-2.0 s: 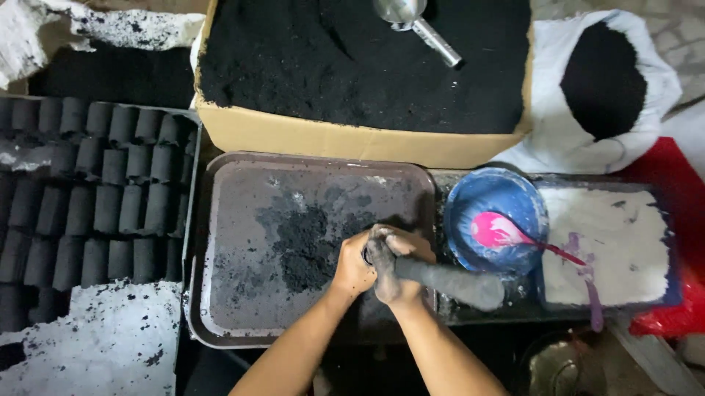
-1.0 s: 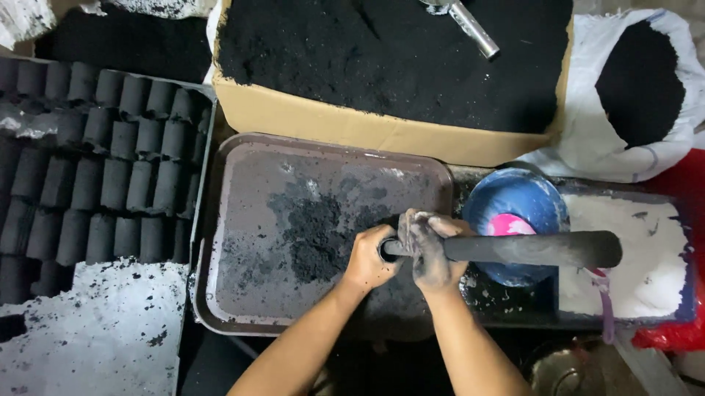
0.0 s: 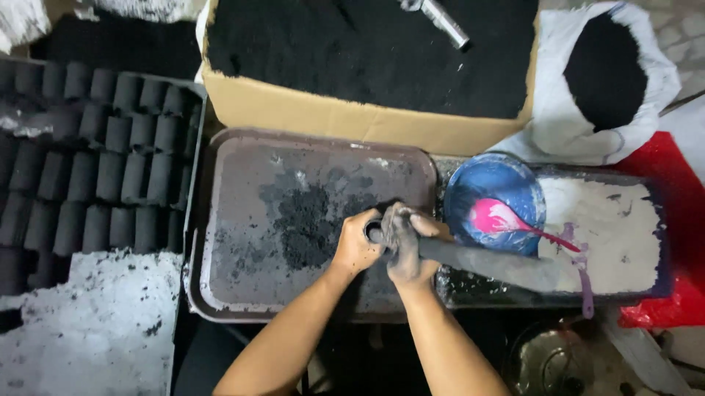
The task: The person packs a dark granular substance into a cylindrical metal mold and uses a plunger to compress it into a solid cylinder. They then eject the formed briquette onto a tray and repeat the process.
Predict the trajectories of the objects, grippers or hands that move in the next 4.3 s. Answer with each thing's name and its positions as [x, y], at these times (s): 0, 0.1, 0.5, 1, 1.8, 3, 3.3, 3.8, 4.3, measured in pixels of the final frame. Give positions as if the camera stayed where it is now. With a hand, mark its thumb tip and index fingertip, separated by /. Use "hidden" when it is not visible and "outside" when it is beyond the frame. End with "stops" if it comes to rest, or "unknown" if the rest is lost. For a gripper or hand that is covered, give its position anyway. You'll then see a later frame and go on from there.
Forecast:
long dark plunger rod: [454, 255] [465, 277] [452, 241] [458, 235] [467, 192] [421, 261] [438, 225] [438, 267] [456, 227]
left hand: [384, 229]/[382, 233] [386, 230]/[385, 232] [381, 234]/[376, 232] [382, 229]/[378, 231] [393, 242]/[382, 238] [383, 240]/[373, 240] [384, 239]/[381, 237] [382, 236]/[380, 235] [387, 230]/[380, 231]
right hand: [384, 239]/[394, 260] [396, 237]/[403, 255] [392, 204]/[394, 208] [397, 221]/[404, 220] [387, 199]/[397, 192] [360, 224]/[380, 244] [382, 213]/[391, 215] [381, 228]/[390, 244] [394, 206]/[403, 217]

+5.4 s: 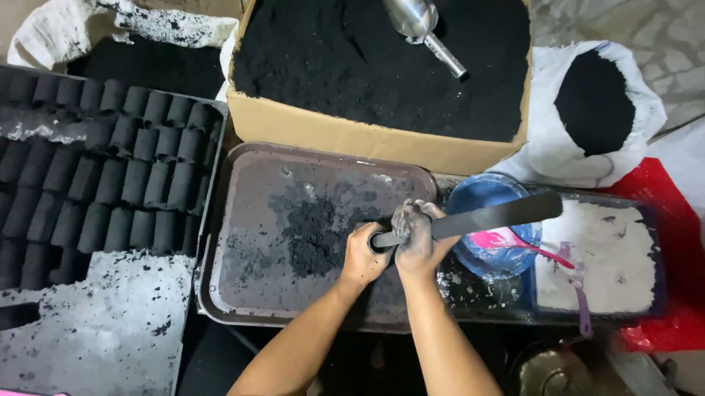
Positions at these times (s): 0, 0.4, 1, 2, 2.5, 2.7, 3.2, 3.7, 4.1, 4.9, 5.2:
long dark plunger rod: [457, 224] [443, 235] [450, 228] [456, 235] [434, 260] [440, 239] [448, 240] [459, 245] [457, 273] [453, 285] [438, 253]
right hand: [405, 210]/[407, 217] [384, 216]/[396, 215] [382, 218]/[402, 222] [402, 220]/[407, 222] [382, 228]/[397, 229] [382, 222]/[395, 223] [389, 212]/[393, 224] [407, 221]/[410, 244] [391, 220]/[395, 240] [395, 233]/[404, 243] [381, 225]/[387, 233]

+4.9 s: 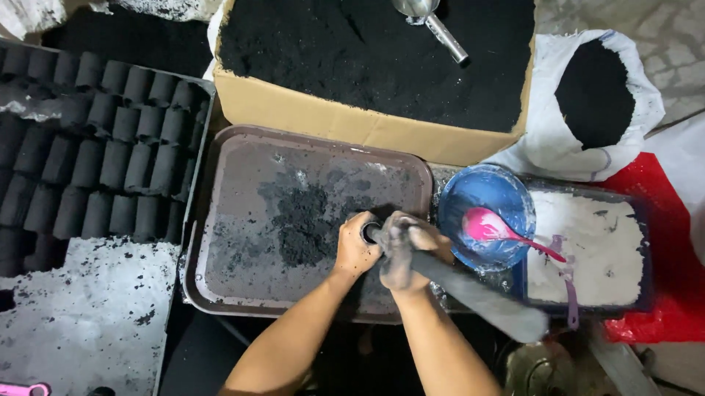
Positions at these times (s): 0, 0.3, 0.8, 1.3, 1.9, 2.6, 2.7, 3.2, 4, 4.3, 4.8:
long dark plunger rod: [447, 277] [433, 244] [456, 231] [429, 262] [458, 216] [427, 258] [428, 260] [459, 254] [448, 229] [447, 215] [447, 248]
right hand: [389, 223]/[398, 233] [374, 214]/[380, 223] [392, 209]/[395, 228] [384, 225]/[393, 233] [392, 204]/[401, 203] [376, 219]/[388, 234] [374, 225]/[392, 226] [381, 237]/[383, 227] [383, 203]/[394, 210] [394, 203]/[399, 206] [408, 227]/[415, 232]

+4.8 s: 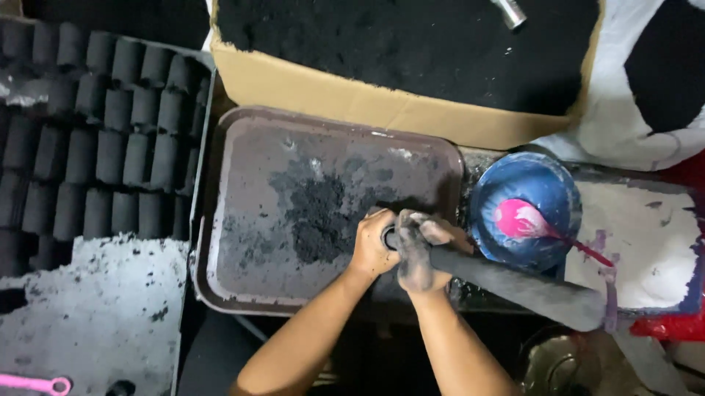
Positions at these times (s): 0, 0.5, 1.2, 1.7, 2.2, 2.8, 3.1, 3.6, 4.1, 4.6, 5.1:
long dark plunger rod: [485, 275] [468, 276] [498, 260] [439, 281] [501, 261] [480, 291] [458, 256] [480, 248] [428, 286] [490, 261] [486, 264]
left hand: [404, 229]/[398, 235] [403, 233]/[399, 238] [408, 237]/[397, 239] [406, 231]/[401, 231] [402, 243]/[400, 238] [406, 232]/[398, 237] [403, 238]/[402, 241] [404, 243]/[399, 240] [402, 231]/[399, 238] [406, 244]/[401, 242] [406, 242]/[399, 239]
right hand: [438, 246]/[446, 253] [397, 241]/[406, 242] [405, 232]/[410, 240] [378, 239]/[390, 254] [422, 239]/[431, 249] [408, 221]/[416, 250] [394, 221]/[401, 241] [412, 218]/[419, 220] [378, 262]/[382, 247] [416, 223]/[419, 243] [424, 223]/[431, 229]

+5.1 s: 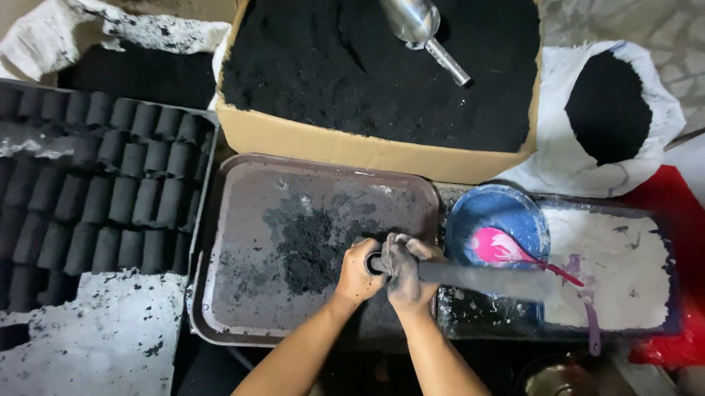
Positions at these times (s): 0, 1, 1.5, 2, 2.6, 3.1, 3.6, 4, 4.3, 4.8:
cylindrical metal mold: [373, 263] [374, 259] [372, 263] [373, 263] [373, 264] [371, 263] [331, 254] [266, 283] [245, 298] [253, 316]
long dark plunger rod: [454, 275] [466, 281] [467, 288] [457, 255] [463, 273] [438, 263] outside [424, 308] [426, 373] outside
left hand: [387, 262]/[380, 259] [387, 261]/[383, 258] [386, 259]/[381, 256] [388, 263]/[383, 259] [384, 261]/[378, 261] [381, 261]/[378, 262] [344, 231]/[345, 238] [252, 249]/[257, 267] [223, 265]/[239, 279] [220, 293]/[245, 300]
right hand: [399, 242]/[404, 246] [405, 238]/[403, 253] [424, 261]/[433, 266] [398, 240]/[411, 254] [404, 245]/[410, 250] [392, 233]/[386, 241] [505, 332]/[478, 342] [410, 318]/[411, 330] [391, 384]/[408, 373] outside/[409, 378]

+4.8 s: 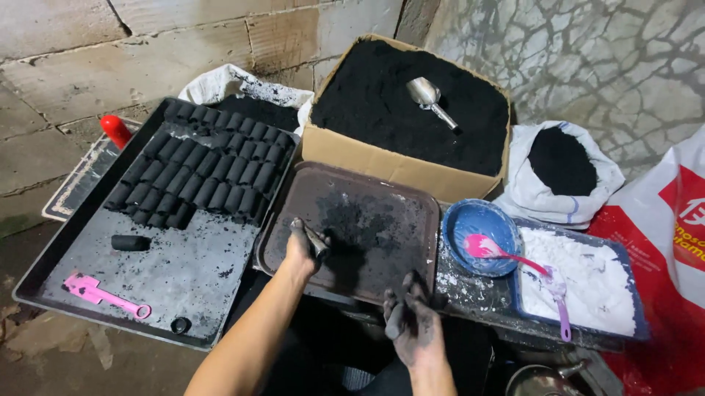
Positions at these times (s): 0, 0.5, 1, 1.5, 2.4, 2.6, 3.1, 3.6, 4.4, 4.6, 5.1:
cylindrical metal mold: [312, 239] [280, 247] [203, 276] [186, 276] [193, 270] [192, 270] [194, 272] [189, 275] [188, 280] [193, 283] [194, 288]
long dark plunger rod: [402, 311] [412, 329] [340, 303] [271, 316] [268, 306] [267, 307] [262, 305] [252, 306] [246, 307] [249, 309] [241, 311]
left hand: [296, 218]/[309, 226] [267, 221]/[278, 232] [181, 260]/[200, 268] [175, 258]/[191, 261] [189, 255]/[191, 258] [189, 255]/[191, 260] [196, 259]/[194, 264] [192, 263]/[190, 268] [189, 269]/[187, 267] [191, 268]/[190, 272] [195, 273]/[197, 279]
right hand: [409, 298]/[412, 276] [405, 325]/[407, 328] [355, 328]/[371, 315] [304, 341]/[315, 336] [296, 329]/[310, 328] [294, 329]/[310, 316] [297, 330]/[304, 317] [278, 324]/[293, 329] [272, 325]/[287, 331] [266, 323]/[281, 325] [256, 320]/[271, 328]

